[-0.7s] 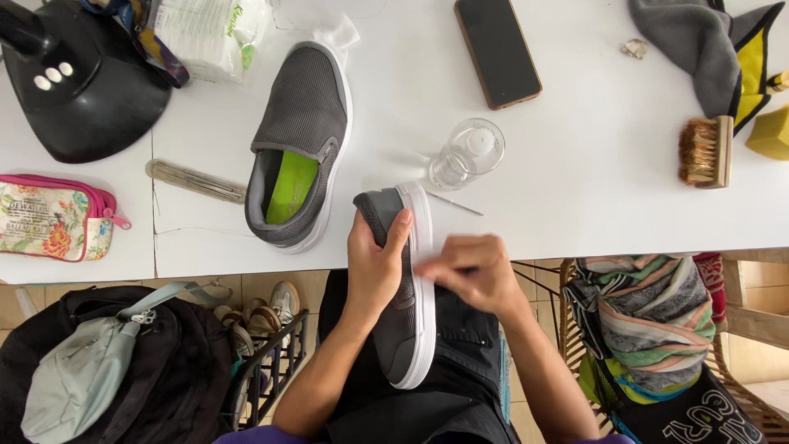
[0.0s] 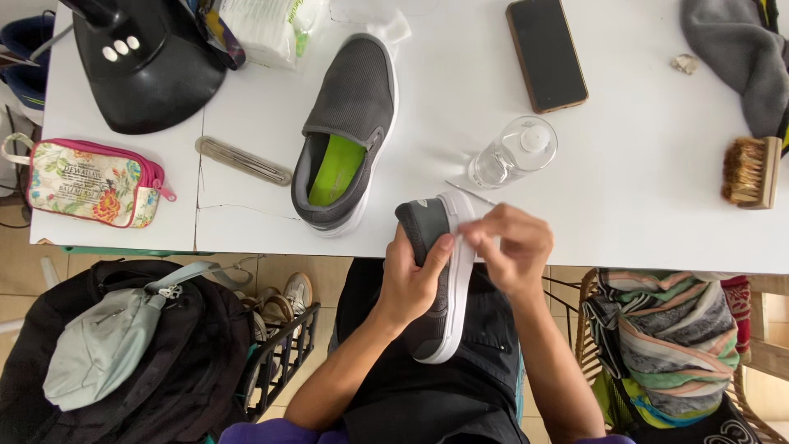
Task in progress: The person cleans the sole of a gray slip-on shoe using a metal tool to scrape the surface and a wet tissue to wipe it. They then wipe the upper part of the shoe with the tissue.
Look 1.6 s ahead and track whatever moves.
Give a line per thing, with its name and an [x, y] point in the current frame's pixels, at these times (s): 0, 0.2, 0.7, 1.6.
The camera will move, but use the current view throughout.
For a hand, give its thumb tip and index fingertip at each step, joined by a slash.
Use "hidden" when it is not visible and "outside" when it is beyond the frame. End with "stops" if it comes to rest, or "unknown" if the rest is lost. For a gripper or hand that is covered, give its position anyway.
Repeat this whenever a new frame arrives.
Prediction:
gray slip-on shoe with white sole: [439, 276] [442, 277] [431, 271] [422, 256]
left hand: [444, 240]/[438, 232] [455, 238]/[443, 237] [422, 210]/[420, 205] [425, 186]/[402, 163]
right hand: [465, 234]/[460, 233] [470, 214]/[466, 216] [454, 312]/[453, 312] [451, 322]/[450, 320]

